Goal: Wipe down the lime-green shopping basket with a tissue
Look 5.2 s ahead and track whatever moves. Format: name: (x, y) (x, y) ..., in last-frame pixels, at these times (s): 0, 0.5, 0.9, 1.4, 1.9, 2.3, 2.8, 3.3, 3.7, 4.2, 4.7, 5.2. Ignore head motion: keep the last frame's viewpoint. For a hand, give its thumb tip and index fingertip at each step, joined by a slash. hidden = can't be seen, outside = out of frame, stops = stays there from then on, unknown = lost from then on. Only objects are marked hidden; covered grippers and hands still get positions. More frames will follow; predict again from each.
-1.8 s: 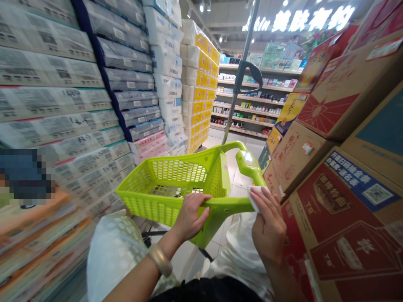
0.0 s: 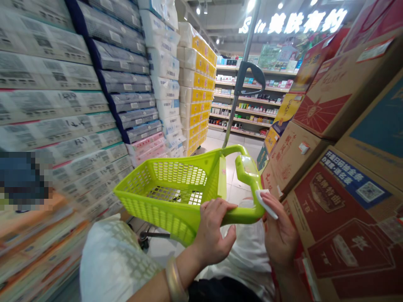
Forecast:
lime-green shopping basket cart: (188, 194) (190, 194) (200, 189) (206, 186) (206, 181) (207, 182) (207, 181) (204, 181) (203, 181) (201, 180) stops
white tissue: (266, 203) (253, 212) (245, 211) (240, 202) (225, 209) (226, 205) (227, 187) (229, 180) (237, 183) (240, 192) (230, 200) (226, 203)
left hand: (233, 227)/(238, 213) (233, 230)/(236, 219) (220, 219)/(223, 219) (196, 209)/(202, 213) (209, 206)/(217, 200) (219, 220)/(215, 208) (218, 226)/(211, 214) (210, 223)/(206, 211) (202, 220)/(197, 213) (208, 216)/(197, 206) (204, 210)/(193, 204) (202, 212)/(193, 206)
right hand: (267, 215)/(260, 204) (262, 225)/(249, 220) (255, 223)/(241, 219) (243, 220)/(229, 212) (234, 227)/(221, 218) (241, 216)/(226, 205) (234, 194)/(218, 189) (230, 183)/(218, 183) (241, 191)/(227, 184) (243, 205)/(231, 193) (236, 216)/(224, 203) (236, 216)/(225, 204)

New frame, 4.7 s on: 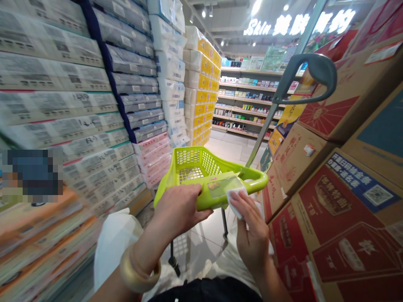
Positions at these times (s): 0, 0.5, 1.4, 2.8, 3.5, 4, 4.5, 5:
white tissue: (235, 200) (231, 203) (232, 185) (230, 189) (233, 194) (243, 189) (242, 189) (226, 196)
left hand: (208, 209)/(198, 203) (207, 211)/(198, 205) (207, 211)/(198, 204) (208, 210)/(192, 209) (206, 211)/(192, 209) (204, 210)/(189, 209) (203, 209)/(187, 209) (200, 209)/(183, 209)
right hand: (240, 215)/(228, 202) (240, 216)/(229, 204) (240, 192)/(229, 182) (234, 202)/(221, 194) (239, 207)/(228, 195) (245, 201)/(235, 189) (244, 201)/(235, 188) (238, 204)/(226, 193)

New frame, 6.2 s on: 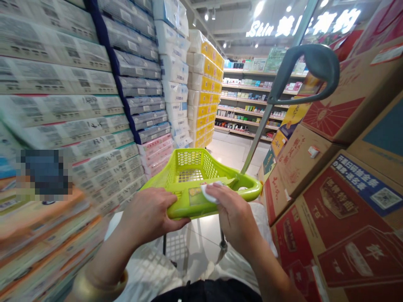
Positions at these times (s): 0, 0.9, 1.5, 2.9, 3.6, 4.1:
lime-green shopping basket cart: (196, 180) (190, 182) (185, 177) stops
white tissue: (210, 191) (212, 185) (220, 202) (217, 197) (228, 194) (212, 198)
left hand: (186, 216)/(170, 214) (181, 218)/(169, 208) (214, 216)/(215, 180) (214, 207)/(209, 183) (209, 211)/(205, 187) (210, 211)/(206, 187)
right hand: (222, 197)/(208, 189) (216, 193)/(201, 188) (232, 210)/(217, 201) (227, 206)/(216, 196) (233, 204)/(222, 194) (224, 205)/(210, 196)

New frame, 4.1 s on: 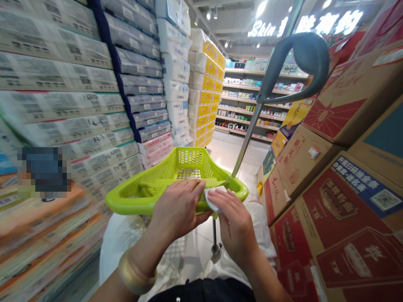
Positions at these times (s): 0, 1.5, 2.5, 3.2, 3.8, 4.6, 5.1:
white tissue: (213, 197) (232, 208) (249, 200) (246, 203) (235, 227) (225, 227) (234, 212)
left hand: (210, 210)/(206, 186) (207, 212)/(205, 188) (202, 210)/(197, 187) (190, 201)/(193, 178) (222, 229)/(216, 212) (214, 222)/(210, 215) (215, 226)/(207, 218)
right hand: (224, 204)/(211, 195) (241, 220)/(231, 209) (250, 210)/(245, 200) (247, 214)/(244, 203) (239, 234)/(233, 225) (232, 231)/(224, 226) (237, 219)/(231, 213)

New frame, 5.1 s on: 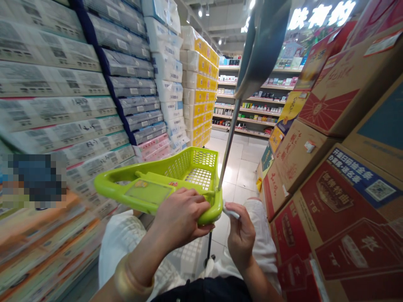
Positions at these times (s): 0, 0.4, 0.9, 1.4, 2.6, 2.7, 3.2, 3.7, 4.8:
lime-green shopping basket cart: (180, 181) (181, 183) (182, 182) (184, 180) (183, 179) (185, 179) (191, 181) stops
white tissue: (230, 211) (226, 200) (218, 214) (218, 218) (208, 196) (205, 199) (198, 201) (193, 198) (190, 202)
left hand: (211, 226)/(203, 219) (213, 233)/(202, 223) (211, 236)/(193, 229) (203, 205)/(205, 198) (193, 210)/(196, 176) (191, 210)/(194, 176) (186, 199)/(185, 187) (188, 202)/(183, 200) (183, 205)/(180, 201)
right hand: (233, 218)/(226, 213) (232, 209)/(223, 203) (225, 219)/(215, 215) (222, 223)/(215, 217) (214, 202)/(202, 197) (211, 203)/(199, 198) (201, 201)/(193, 201) (196, 213)/(186, 207) (185, 219)/(181, 194)

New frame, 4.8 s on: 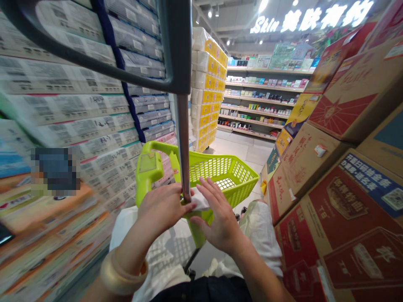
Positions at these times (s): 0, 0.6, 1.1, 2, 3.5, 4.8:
lime-green shopping basket cart: (200, 182) (200, 182) (200, 182) (198, 183) (194, 186) (191, 184)
white tissue: (200, 200) (198, 201) (201, 199) (208, 198) (201, 210) (207, 195)
left hand: (192, 202)/(189, 198) (189, 202)/(187, 204) (189, 202)/(186, 203) (186, 203)/(183, 204) (175, 206)/(171, 205) (197, 211)/(197, 199)
right hand: (194, 216)/(192, 191) (208, 207)/(196, 196) (208, 207)/(196, 197) (214, 208)/(202, 197) (208, 218)/(194, 208) (213, 202)/(202, 194)

